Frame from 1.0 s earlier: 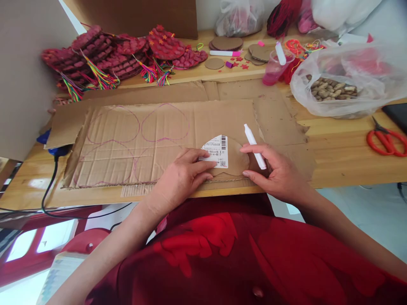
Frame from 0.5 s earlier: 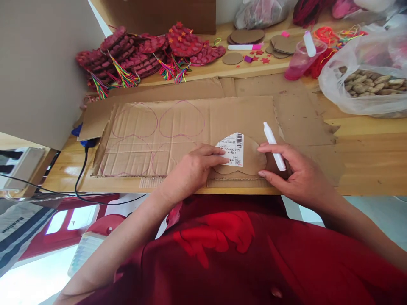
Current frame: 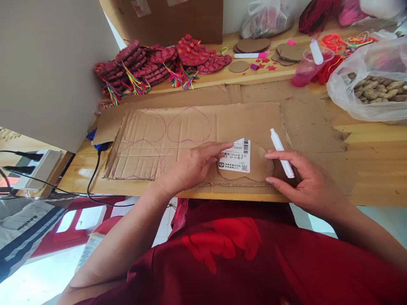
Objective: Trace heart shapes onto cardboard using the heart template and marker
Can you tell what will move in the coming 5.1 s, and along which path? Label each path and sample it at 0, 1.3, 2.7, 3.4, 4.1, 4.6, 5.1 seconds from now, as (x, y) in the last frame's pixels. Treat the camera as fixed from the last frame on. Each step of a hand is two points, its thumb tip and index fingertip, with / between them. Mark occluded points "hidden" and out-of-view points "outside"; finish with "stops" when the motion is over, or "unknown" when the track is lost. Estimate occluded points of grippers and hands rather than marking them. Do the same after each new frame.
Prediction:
white marker pen: (282, 153) (277, 153) (326, 146) (321, 147) (329, 145) (330, 149) (325, 149)
cardboard heart template with white label: (245, 160) (240, 160) (242, 161) (243, 159) (252, 161) (263, 162) (265, 163)
left hand: (214, 159)/(235, 147) (212, 156)/(229, 150) (226, 171)/(230, 159) (230, 169)/(232, 152) (242, 174)/(242, 154) (252, 177)/(252, 155) (235, 165)/(245, 154)
right hand: (269, 176)/(265, 157) (264, 176)/(262, 157) (307, 152)/(308, 147) (303, 153)/(304, 148) (314, 149)/(309, 148) (315, 154)/(310, 151) (307, 156)/(304, 151)

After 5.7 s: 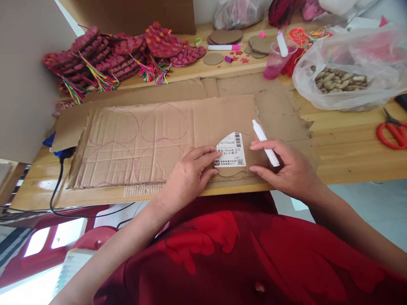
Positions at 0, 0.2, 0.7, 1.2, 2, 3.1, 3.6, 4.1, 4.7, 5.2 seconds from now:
white marker pen: (265, 143) (265, 143) (266, 142) (281, 135) (281, 137) (281, 136) (281, 137) stops
right hand: (251, 165)/(250, 150) (252, 165)/(251, 150) (254, 164)/(252, 148) (271, 149)/(267, 140) (278, 147)/(263, 146) (277, 146)/(264, 146) (275, 146)/(263, 146) (272, 149)/(262, 147) (266, 153)/(261, 147) (264, 155)/(261, 147)

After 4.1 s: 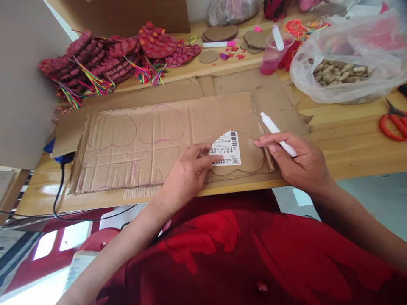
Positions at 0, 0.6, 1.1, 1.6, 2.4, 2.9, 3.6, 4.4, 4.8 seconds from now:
white marker pen: (279, 135) (277, 135) (277, 135) (278, 135) (275, 135) (276, 134) (283, 132) (291, 130) (227, 130)
left hand: (210, 162)/(222, 159) (216, 172)/(222, 157) (216, 171)/(223, 158) (216, 171)/(223, 159) (216, 170)/(225, 160) (217, 163)/(223, 165) (221, 162)/(237, 160) (245, 171)/(237, 162) (270, 194)/(244, 151)
right hand: (270, 146)/(260, 144) (265, 150)/(259, 144) (263, 153)/(259, 144) (264, 152)/(259, 145) (262, 153)/(259, 145) (263, 151)/(259, 145) (274, 144)/(265, 141) (294, 123)/(275, 125) (218, 133)/(224, 139)

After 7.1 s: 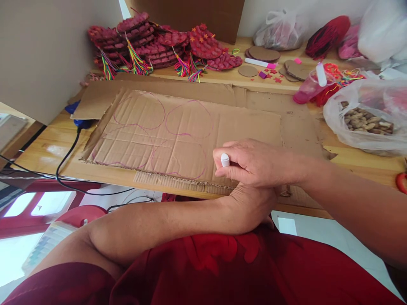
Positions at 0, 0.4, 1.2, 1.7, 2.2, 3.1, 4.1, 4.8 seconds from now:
white marker pen: (225, 161) (238, 137) (244, 135) (240, 138) (266, 129) (272, 131) (307, 158) (293, 144)
left hand: (273, 207)/(268, 176) (269, 216)/(265, 170) (267, 219)/(264, 171) (268, 219)/(263, 172) (267, 220)/(265, 165) (274, 195)/(262, 168) (253, 176)/(263, 163) (252, 175)/(262, 164)
right hand: (217, 170)/(230, 173) (228, 141)/(238, 144) (235, 137)/(244, 143) (232, 140)/(240, 145) (257, 130)/(263, 136) (264, 130)/(269, 137) (294, 155)/(297, 163) (285, 142)/(285, 149)

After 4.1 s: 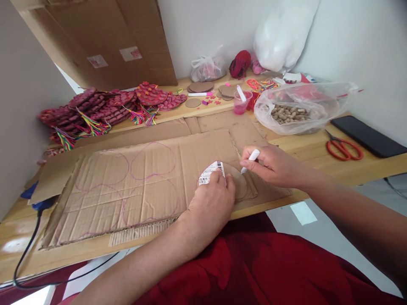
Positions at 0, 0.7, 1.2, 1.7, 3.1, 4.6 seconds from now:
white marker pen: (250, 161) (237, 153) (265, 179) (247, 158) (249, 201) (209, 208)
left hand: (223, 190)/(228, 174) (221, 189)/(228, 175) (223, 189)/(226, 177) (223, 188)/(225, 180) (221, 184)/(223, 185) unknown
right hand: (240, 163)/(247, 167) (230, 154)/(235, 158) (254, 178)/(260, 185) (239, 159)/(246, 163) (239, 200)/(244, 210) (199, 212)/(208, 216)

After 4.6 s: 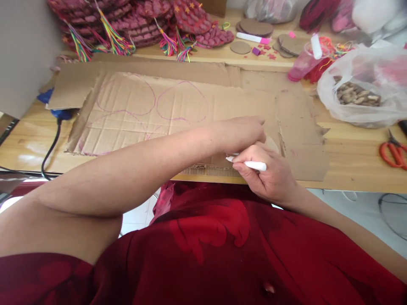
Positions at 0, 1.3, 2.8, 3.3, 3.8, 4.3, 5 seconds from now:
white marker pen: (247, 164) (301, 136) (281, 166) (251, 156) (245, 158) (247, 167) (277, 167)
right hand: (235, 164)/(241, 171) (291, 142)/(287, 137) (274, 165)/(268, 165) (241, 157)/(242, 161) (236, 159)/(239, 165) (237, 167)/(239, 172) (267, 166)/(269, 173)

